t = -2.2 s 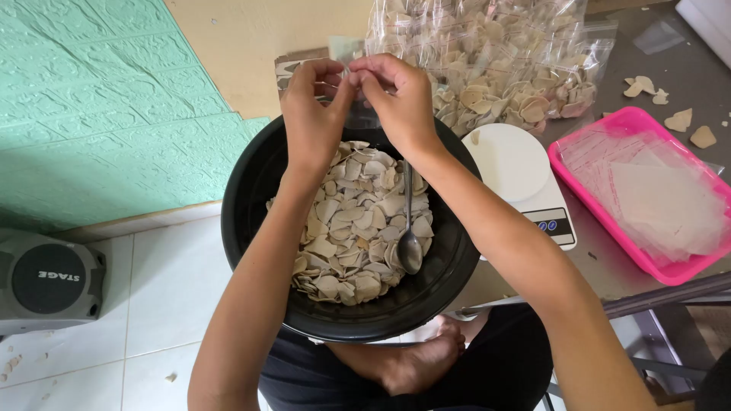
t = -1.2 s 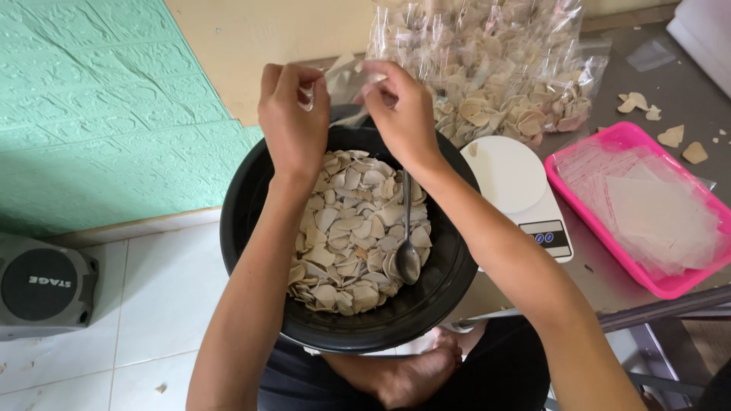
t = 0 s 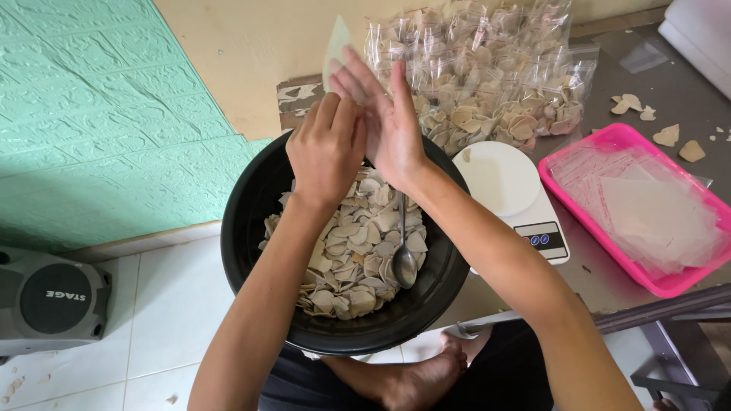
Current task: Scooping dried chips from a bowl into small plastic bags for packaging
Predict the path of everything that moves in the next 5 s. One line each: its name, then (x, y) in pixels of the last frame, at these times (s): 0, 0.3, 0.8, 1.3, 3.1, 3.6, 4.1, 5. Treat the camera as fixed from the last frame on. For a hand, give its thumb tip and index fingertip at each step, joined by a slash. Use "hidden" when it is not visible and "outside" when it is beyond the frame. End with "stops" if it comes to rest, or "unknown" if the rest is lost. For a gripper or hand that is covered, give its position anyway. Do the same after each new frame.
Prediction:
small clear plastic zip bag: (346, 71) (356, 73) (322, 108) (290, 112) hidden (265, 117) stops
metal spoon: (403, 242) (403, 242) (403, 242) (403, 242) (363, 205) (319, 208) (336, 218) (350, 224)
left hand: (356, 105)/(349, 122) (337, 80)/(299, 50) (289, 80)/(309, 56) (264, 80)/(271, 47) unknown
right hand: (399, 66)/(344, 48) (425, 51)/(379, 19) (385, 64)/(322, 62) (366, 66)/(292, 91) (376, 185)/(365, 189) (313, 200)/(310, 204) (338, 189)/(335, 207) (356, 191)/(354, 209)

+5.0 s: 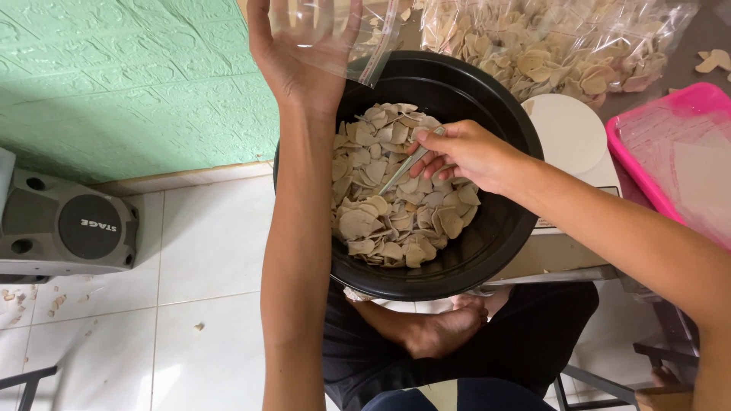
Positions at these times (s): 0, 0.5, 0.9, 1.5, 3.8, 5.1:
small clear plastic zip bag: (335, 37) (324, 38) (323, 41) (356, 39) (331, 39) (333, 35)
metal spoon: (400, 171) (402, 156) (449, 109) (476, 37) (387, 181) (455, 17)
left hand: outside outside outside outside (257, 3)/outside (260, 15)/outside
right hand: (415, 135)/(409, 154) (428, 120)/(415, 137) (497, 69)/(481, 82) outside/(526, 4) (409, 152)/(396, 167) outside

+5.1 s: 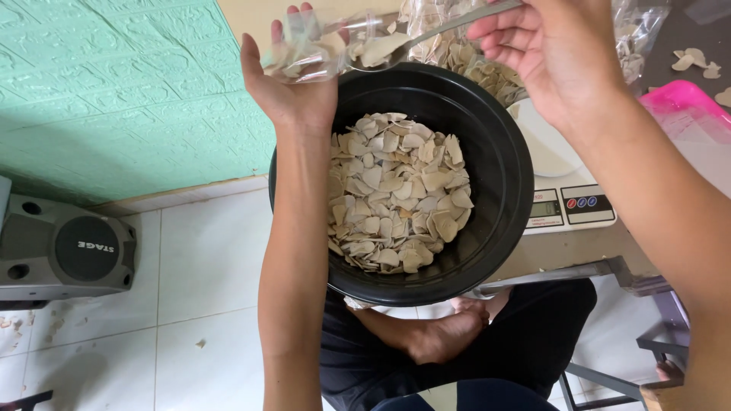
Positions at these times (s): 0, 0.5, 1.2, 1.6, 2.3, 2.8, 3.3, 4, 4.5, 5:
small clear plastic zip bag: (320, 51) (333, 48) (309, 53) (314, 52) (312, 47) (310, 45) (342, 56) (354, 60) (340, 51) (321, 47)
metal spoon: (432, 31) (401, 21) (419, 122) (371, 161) (371, 169) (407, 145) (464, 22) (435, 18) (406, 14) (461, 93)
left hand: (249, 36)/(273, 16) (264, 38)/(292, 18) (237, 36)/(264, 14) (240, 34)/(268, 18) (241, 37)/(267, 20) (237, 39)/(262, 19) (270, 39)/(297, 21) (280, 45)/(313, 43) (264, 44)/(306, 21) (247, 43)/(288, 18)
right hand: outside outside (451, 76)/(437, 92) (387, 129)/(379, 147) (394, 129)/(384, 151) (442, 107)/(428, 122) outside unknown

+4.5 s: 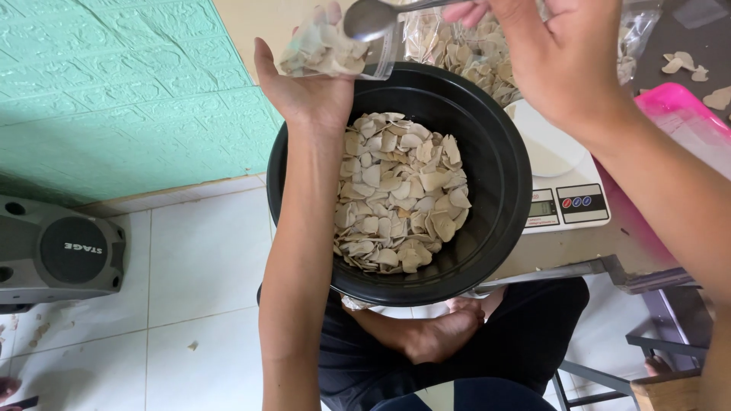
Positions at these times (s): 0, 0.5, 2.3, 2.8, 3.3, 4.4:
small clear plastic zip bag: (337, 48) (318, 43) (325, 43) (350, 47) (354, 47) (330, 47)
metal spoon: (405, 9) (456, 91) (467, 100) (410, 4) (409, 18) (474, 49)
left hand: (260, 40)/(302, 17) (243, 38)/(284, 14) (249, 33)/(286, 21) (283, 35)/(317, 39) (285, 34)/(318, 37) (263, 34)/(302, 13)
right hand: outside (515, 20)/(492, 49) (538, 31)/(520, 57) outside outside outside

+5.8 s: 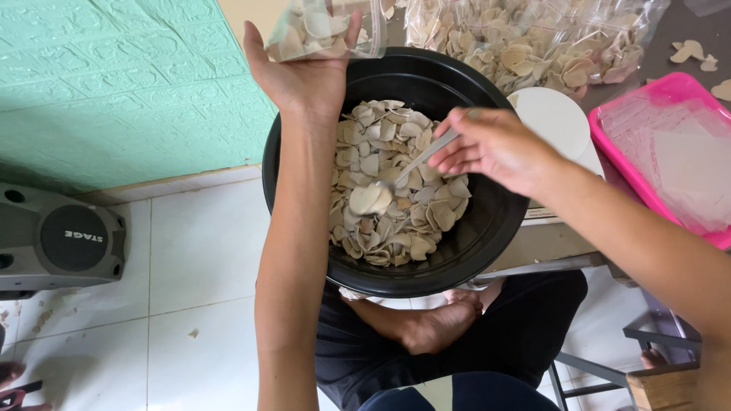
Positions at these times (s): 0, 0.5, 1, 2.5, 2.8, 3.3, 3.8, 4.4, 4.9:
small clear plastic zip bag: (323, 31) (341, 32) (346, 34) outside (423, 10) outside (448, 2) (566, 34) (559, 117)
metal spoon: (417, 163) (418, 106) outside (445, 191) stops
left hand: (248, 22)/(290, 2) (274, 20)/outside (292, 27)/(331, 4) outside outside (401, 1)/outside (445, 23)/(420, 12) outside (441, 23)/outside

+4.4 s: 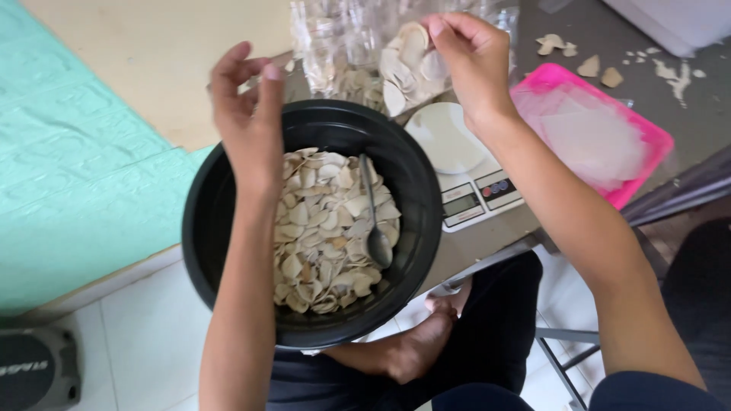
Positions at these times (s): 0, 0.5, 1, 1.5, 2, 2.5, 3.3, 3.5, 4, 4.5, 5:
small clear plastic zip bag: (413, 66) (456, 124) (450, 126) stops
metal spoon: (373, 219) (373, 219) (373, 219) (373, 219) (373, 219) (373, 219) (358, 234) (360, 255) (353, 243) (353, 234) (352, 218)
pink plastic tray of empty bags: (588, 135) (588, 135) (588, 135) (581, 129) (611, 111) (569, 116) stops
left hand: (270, 68)/(250, 46) (301, 81)/(276, 62) (277, 72)/(255, 58) (270, 78)/(258, 62) (267, 81)/(259, 63) (240, 82)/(239, 71) (234, 97)/(226, 119) (234, 97)/(231, 110) (233, 101)/(246, 103) (235, 98)/(235, 112) (228, 86)/(228, 71)
right hand: (431, 24)/(423, 28) (468, 102)/(465, 101) (513, 112)/(508, 104) (534, 156)/(539, 149) (574, 140)/(582, 127) (394, 180)/(383, 178) (382, 224)/(365, 220) (372, 237)/(377, 240) (363, 222)/(359, 228) (360, 188)/(358, 207) (365, 165)/(362, 184)

